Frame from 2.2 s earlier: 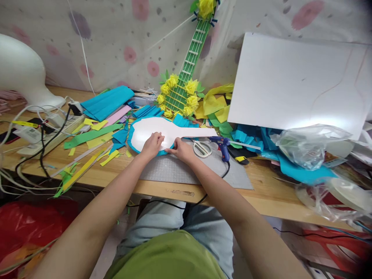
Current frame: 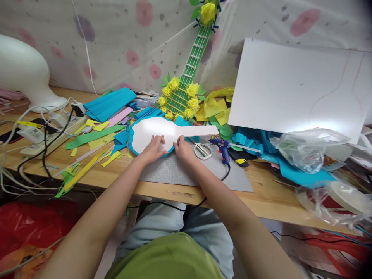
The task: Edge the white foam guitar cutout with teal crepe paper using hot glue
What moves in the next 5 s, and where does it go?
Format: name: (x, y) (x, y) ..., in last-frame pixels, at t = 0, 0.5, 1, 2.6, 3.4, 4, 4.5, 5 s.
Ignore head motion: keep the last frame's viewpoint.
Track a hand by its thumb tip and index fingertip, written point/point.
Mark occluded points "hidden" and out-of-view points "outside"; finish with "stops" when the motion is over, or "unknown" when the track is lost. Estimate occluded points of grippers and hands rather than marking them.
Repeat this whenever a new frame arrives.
white foam guitar cutout with teal covering: (158, 135) (158, 134) (159, 134) (158, 133) (174, 126) (170, 133) (148, 127) (148, 127)
left hand: (167, 152)/(166, 143) (165, 149)/(164, 143) (165, 139)/(167, 143) (130, 125)/(129, 128) (146, 131)/(148, 135) (145, 122)/(148, 128) (125, 134)/(129, 137) (123, 136)/(127, 136)
right hand: (174, 143)/(177, 142) (176, 142)/(177, 138) (201, 149)/(203, 153) (174, 141)/(176, 141) (195, 119)/(192, 118) (189, 119)/(188, 119) (171, 146)/(180, 130) (172, 145)/(176, 134)

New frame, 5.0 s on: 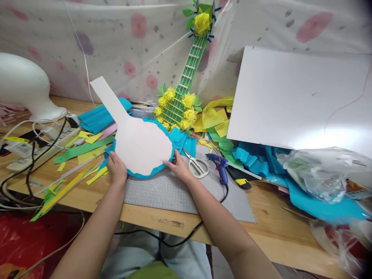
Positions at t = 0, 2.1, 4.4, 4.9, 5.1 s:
white foam guitar cutout with teal covering: (138, 142) (142, 155) (145, 145) (140, 114) (125, 122)
long narrow teal crepe paper strip: hidden (178, 125) (107, 131) stops
left hand: (111, 151)/(118, 150) (128, 159)/(127, 155) (117, 136)/(113, 132) (116, 98)/(86, 77) (103, 82)/(96, 83)
right hand: (163, 162)/(169, 148) (197, 123)/(197, 123) (178, 133)/(173, 127) (166, 139)/(172, 128) (149, 155)/(150, 143)

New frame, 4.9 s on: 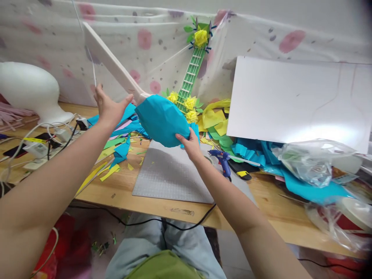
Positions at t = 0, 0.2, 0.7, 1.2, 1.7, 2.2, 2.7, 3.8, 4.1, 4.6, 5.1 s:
white foam guitar cutout with teal covering: (152, 113) (139, 121) (115, 135) (123, 151) (128, 156) stops
rectangular teal crepe paper sheet: (194, 132) (194, 132) (189, 136) (191, 129) (173, 147) (166, 151) (167, 155) (171, 162) (175, 163) stops
left hand: (131, 100)/(106, 82) (121, 86)/(113, 87) (140, 144)/(152, 128) (148, 163)/(162, 149) (170, 138)/(170, 139) (155, 145)/(150, 138) (151, 148)/(154, 140) (157, 158)/(163, 152) (162, 160)/(162, 153) (168, 165)/(165, 152) (144, 154)/(147, 147)
right hand: (176, 135)/(179, 126) (162, 148)/(161, 139) (191, 136)/(201, 130) (193, 129)/(194, 128) (174, 147)/(178, 141) (178, 152)/(177, 142) (189, 150)/(192, 143) (158, 166)/(159, 150) (162, 173)/(166, 153) (169, 171)/(174, 156) (157, 168)/(154, 156)

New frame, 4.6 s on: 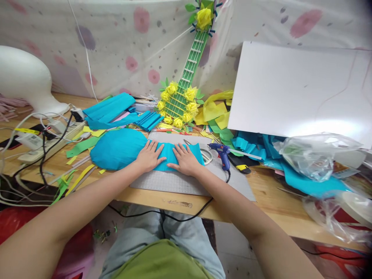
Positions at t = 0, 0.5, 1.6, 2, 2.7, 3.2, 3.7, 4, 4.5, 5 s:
left hand: (166, 158)/(164, 145) (142, 147)/(145, 139) (140, 139)/(143, 131) (146, 144)/(153, 140) (147, 161)/(152, 143) (139, 166)/(154, 145) (139, 166)/(153, 144) (139, 166)/(154, 145) (144, 167)/(153, 144) (144, 167)/(154, 144)
right hand: (167, 164)/(172, 149) (155, 161)/(152, 148) (139, 159)/(148, 142) (139, 162)/(145, 146) (141, 162)/(152, 145) (142, 163)/(152, 146) (148, 162)/(152, 145) (149, 160)/(152, 146) (152, 160)/(153, 144) (161, 146)/(161, 142)

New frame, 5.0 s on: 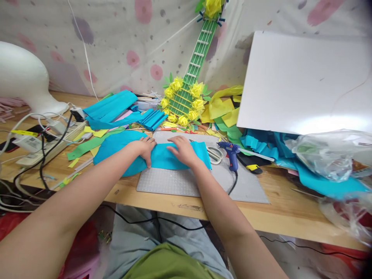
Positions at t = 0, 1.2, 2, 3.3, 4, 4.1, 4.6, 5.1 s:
blue hot glue gun: (230, 152) (230, 148) (183, 126) (161, 155) (163, 148) (164, 146) (164, 140) (166, 136)
left hand: (150, 169)/(159, 144) (151, 171)/(159, 140) (164, 150)/(161, 135) (138, 140)/(141, 136) stops
right hand: (167, 147)/(167, 142) (224, 148)/(227, 149) (176, 128)/(179, 137) (159, 164)/(162, 161) (161, 156)/(164, 153) (162, 154)/(165, 152) (162, 148)/(165, 145) (163, 142)/(165, 139)

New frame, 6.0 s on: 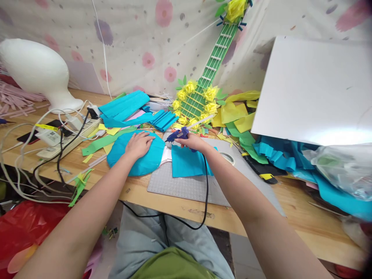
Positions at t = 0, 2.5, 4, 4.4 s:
blue hot glue gun: (180, 135) (180, 146) (201, 132) (236, 144)
right hand: (175, 140)/(179, 143) (178, 153)/(186, 155) (195, 136)/(198, 140) (228, 145)/(231, 152)

